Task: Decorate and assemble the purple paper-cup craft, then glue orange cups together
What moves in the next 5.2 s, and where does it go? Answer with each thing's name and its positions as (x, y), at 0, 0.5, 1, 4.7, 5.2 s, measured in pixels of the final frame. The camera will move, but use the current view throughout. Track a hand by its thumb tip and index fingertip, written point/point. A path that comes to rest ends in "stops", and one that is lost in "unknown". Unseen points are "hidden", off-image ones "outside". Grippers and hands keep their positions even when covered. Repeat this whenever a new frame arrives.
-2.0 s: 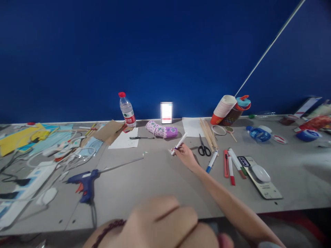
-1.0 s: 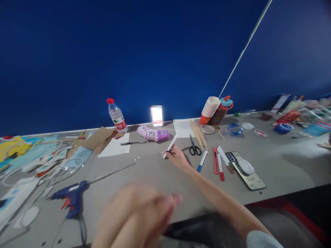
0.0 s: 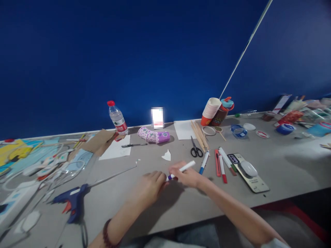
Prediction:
white marker with purple band: (183, 169) (193, 225) (193, 213) hidden (220, 182)
white marker cap: (167, 179) (165, 233) (167, 219) hidden hidden
left hand: (164, 181)/(163, 184) (161, 227)/(154, 233) (163, 217)/(158, 222) unknown
right hand: (169, 169)/(177, 178) (173, 231)/(191, 228) (179, 212)/(192, 217) unknown

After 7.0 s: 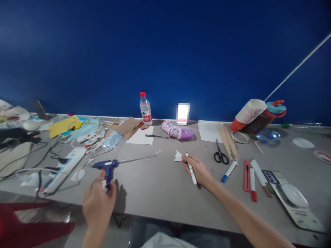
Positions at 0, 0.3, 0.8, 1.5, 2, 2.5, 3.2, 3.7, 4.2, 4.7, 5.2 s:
white marker with purple band: (191, 169) (192, 169) (192, 169) (193, 166) (203, 162) (207, 155) (202, 152) (207, 149) (201, 151) stops
small white paper cutout: (178, 157) (179, 157) (179, 157) (183, 153) stops
white marker cap: (104, 185) (105, 188) (112, 187) hidden hidden hidden hidden hidden hidden hidden hidden
left hand: (112, 180)/(106, 175) (112, 185)/(104, 179) (115, 190)/(113, 183) (177, 176)/(177, 173) (188, 163)/(189, 161) (186, 159)/(188, 160) (190, 165)/(191, 162) stops
right hand: (187, 164)/(181, 160) (187, 164)/(181, 160) (187, 163)/(181, 160) (190, 162)/(186, 158) (196, 154)/(192, 151) (196, 151)/(198, 152) (193, 149)/(194, 149) (198, 145)/(199, 144) (193, 150)/(193, 151) stops

